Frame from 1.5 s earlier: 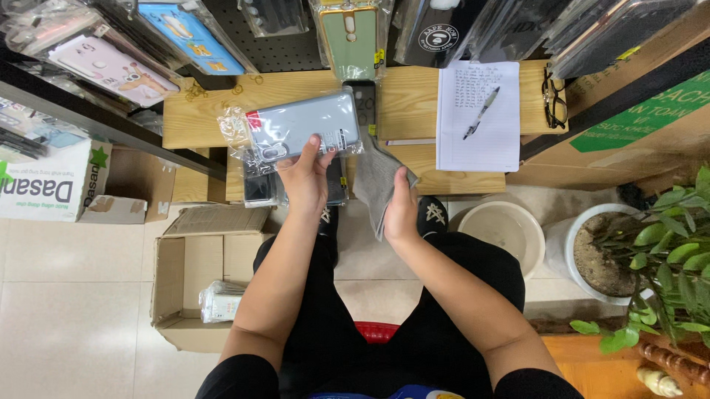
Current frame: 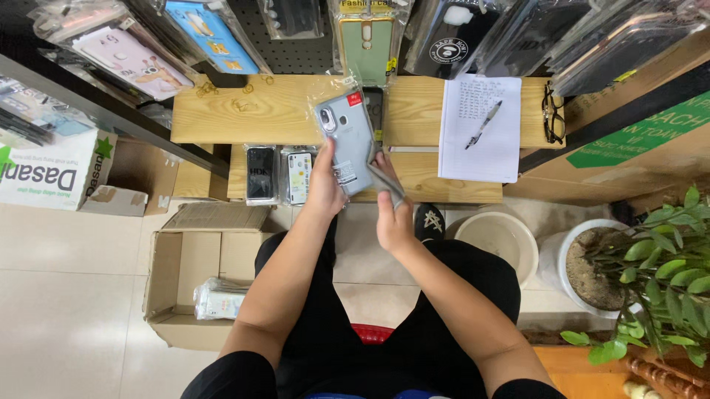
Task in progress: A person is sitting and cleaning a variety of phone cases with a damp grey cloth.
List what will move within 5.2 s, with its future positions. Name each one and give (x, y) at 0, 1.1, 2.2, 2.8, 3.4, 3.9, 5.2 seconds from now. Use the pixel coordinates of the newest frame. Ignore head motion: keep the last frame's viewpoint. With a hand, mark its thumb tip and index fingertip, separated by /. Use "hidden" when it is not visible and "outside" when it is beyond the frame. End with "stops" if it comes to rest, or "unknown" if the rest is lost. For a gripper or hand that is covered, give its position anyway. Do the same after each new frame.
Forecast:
grey cleaning cloth: (386, 177) (408, 145) (463, 140) (428, 157) (402, 166) (426, 150) (468, 147)
light blue phone case in plastic sleeve: (348, 139) (396, 195) (369, 116) stops
black phone case in plastic sleeve with yellow sticker: (342, 183) (342, 183) (342, 183) (342, 183) (342, 183) (332, 173) (409, 179)
left hand: (332, 139)/(346, 130) (404, 194)/(400, 157) (373, 155)/(358, 105) (376, 157)/(374, 118) (370, 146)/(368, 152) (357, 198)/(349, 210) (388, 200)/(381, 183)
right hand: (389, 194)/(378, 163) (405, 160)/(410, 129) (498, 140)/(492, 139) (454, 145)/(446, 139) (425, 151)/(423, 159) (443, 141)/(466, 165) (471, 135)/(489, 158)

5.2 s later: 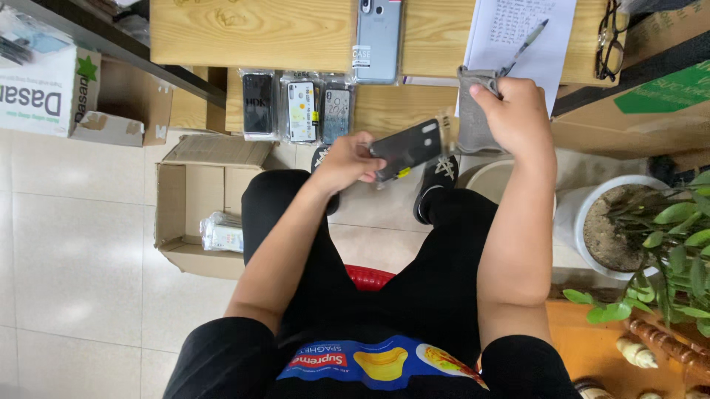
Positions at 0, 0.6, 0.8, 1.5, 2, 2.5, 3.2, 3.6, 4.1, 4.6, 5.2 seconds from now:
grey cleaning cloth: (475, 111) (474, 98) (464, 106) (420, 78) (395, 116) (351, 148) (414, 112) (376, 143) (353, 176) (434, 131) (428, 131)
black phone case in plastic sleeve with yellow sticker: (406, 149) (434, 104) (423, 111) (400, 136) (399, 102) (332, 82) (398, 160) (374, 108) (294, 86) (372, 113) (366, 119)
left hand: (385, 170)/(379, 152) (411, 161)/(404, 131) (407, 169)/(401, 137) (411, 180)/(412, 154) (366, 154)/(398, 120) (323, 114)/(326, 73) (400, 163)/(422, 134) (335, 127)/(365, 112) (284, 101)/(273, 72) (390, 142)/(386, 127) (380, 148)/(381, 136)
right hand: (478, 97)/(497, 123) (456, 126)/(443, 127) (443, 131)/(430, 137) (403, 125)/(410, 85) (368, 174)/(367, 121) (341, 204)/(327, 166) (394, 164)/(398, 106) (349, 193)/(343, 144) (362, 171)/(365, 137) (457, 130)/(438, 122) (432, 144)/(431, 110)

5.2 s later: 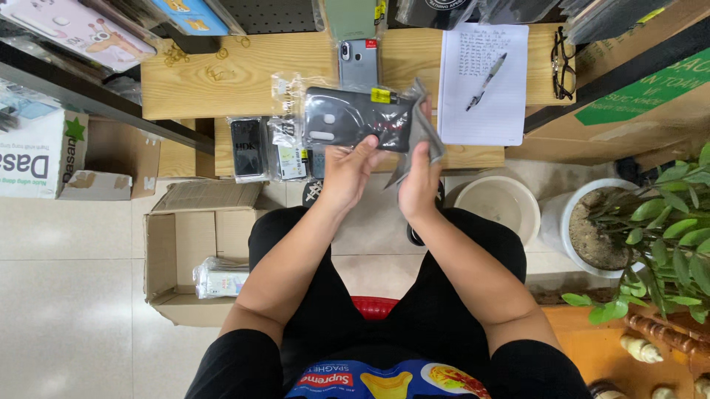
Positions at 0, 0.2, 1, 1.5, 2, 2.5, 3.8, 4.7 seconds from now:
grey cleaning cloth: (420, 131) (381, 158) (415, 140) (446, 114) (415, 137) (381, 148) (380, 143) (370, 154)
black phone case in plastic sleeve with yellow sticker: (357, 120) (329, 107) (351, 117) (370, 120) (343, 108) (337, 107) (355, 119) (358, 110)
left hand: (372, 148)/(372, 137) (347, 132)/(347, 123) (370, 138)/(369, 124) (381, 142)/(382, 128) (348, 126)/(350, 112) (336, 121)/(338, 107) (354, 127)/(357, 112) (337, 123)/(354, 114)
right hand: (425, 143)/(423, 109) (395, 164)/(392, 131) (423, 145)/(414, 110) (479, 117)/(456, 94) (439, 145)/(425, 148) (384, 162)/(375, 129) (379, 163)/(374, 129) (351, 207)/(340, 160)

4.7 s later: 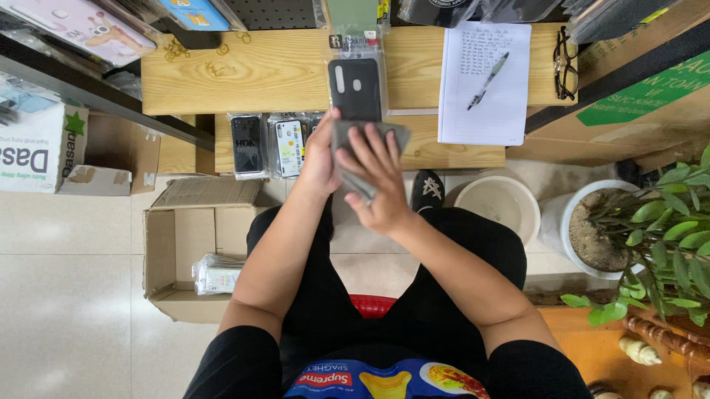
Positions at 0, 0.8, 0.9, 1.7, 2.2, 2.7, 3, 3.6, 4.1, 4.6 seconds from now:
grey cleaning cloth: (368, 150) (425, 110) (433, 97) (361, 169) (413, 133) (394, 146) (349, 184) (410, 129) (390, 130) (382, 127)
black phone case in plastic sleeve with yellow sticker: (357, 105) (399, 166) (396, 158) (347, 102) (395, 143) (353, 115) (328, 103) (390, 148) (380, 163) (367, 158)
left hand: (336, 118)/(354, 110) (405, 174)/(415, 135) (392, 164)/(404, 127) (338, 117)/(339, 86) (397, 146)/(398, 107) (343, 106)/(349, 86) (321, 101)/(315, 76) (391, 146)/(390, 109) (379, 144)/(389, 119) (376, 142)/(385, 118)
right hand: (349, 203)/(338, 155) (419, 123)/(418, 86) (437, 118)/(436, 94) (362, 179)/(352, 147) (421, 144)/(411, 106) (424, 157)/(404, 134) (350, 198)/(338, 166) (421, 150)/(403, 107) (397, 155)/(381, 119) (380, 152)/(372, 121)

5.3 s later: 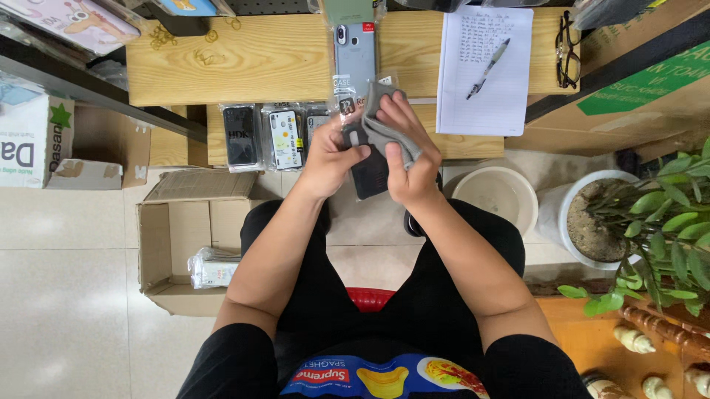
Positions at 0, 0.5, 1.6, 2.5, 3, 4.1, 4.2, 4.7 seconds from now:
grey cleaning cloth: (386, 122) (415, 114) (378, 133) (426, 116) (375, 138) (371, 146) (377, 142) (410, 127)
black phone case in plastic sleeve with yellow sticker: (367, 157) (362, 146) (363, 159) (358, 150) (361, 182) (363, 170) (365, 167) (361, 162)
left hand: (374, 153)/(372, 117) (365, 145)/(361, 90) (374, 143)/(371, 94) (362, 136)/(359, 90) (373, 147)/(379, 120) (384, 148)/(373, 100) (376, 140)/(369, 100) (368, 136)/(361, 105)
right hand: (391, 147)/(378, 114) (446, 121)/(436, 119) (375, 166)/(358, 127) (455, 120)/(437, 119) (361, 197)/(335, 146) (380, 173)/(350, 146) (388, 158)/(361, 135) (425, 127)/(403, 123)

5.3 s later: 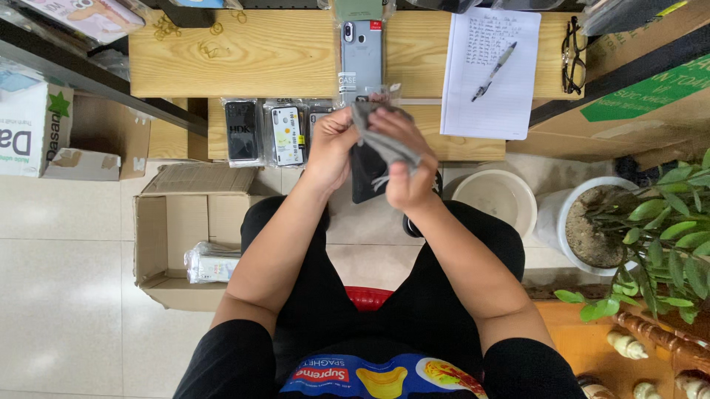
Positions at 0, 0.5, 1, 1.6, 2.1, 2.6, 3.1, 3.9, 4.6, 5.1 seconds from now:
grey cleaning cloth: (385, 135) (385, 145) (411, 142) (396, 145) (424, 123) (390, 122) (387, 138) (419, 119) (386, 132) (417, 132)
black phone case in plastic sleeve with yellow sticker: (368, 166) (374, 178) (365, 166) (369, 177) (358, 160) (369, 175) (357, 187) (364, 165) (358, 185) (367, 155)
left hand: (373, 122)/(375, 115) (379, 161)/(386, 123) (371, 158)/(373, 111) (372, 168)/(383, 108) (355, 153)/(361, 90) (378, 156)/(392, 117) (380, 159)/(401, 117) (371, 154)/(371, 91) (377, 153)/(380, 93) (370, 144)/(372, 88)
right hand: (404, 170)/(373, 130) (399, 179)/(365, 145) (434, 158)/(393, 126) (411, 172)/(380, 138) (461, 118)/(441, 130) (380, 139)/(389, 98) (355, 181)/(349, 137) (441, 110)/(427, 104) (361, 179)/(354, 133) (445, 135)/(450, 143)

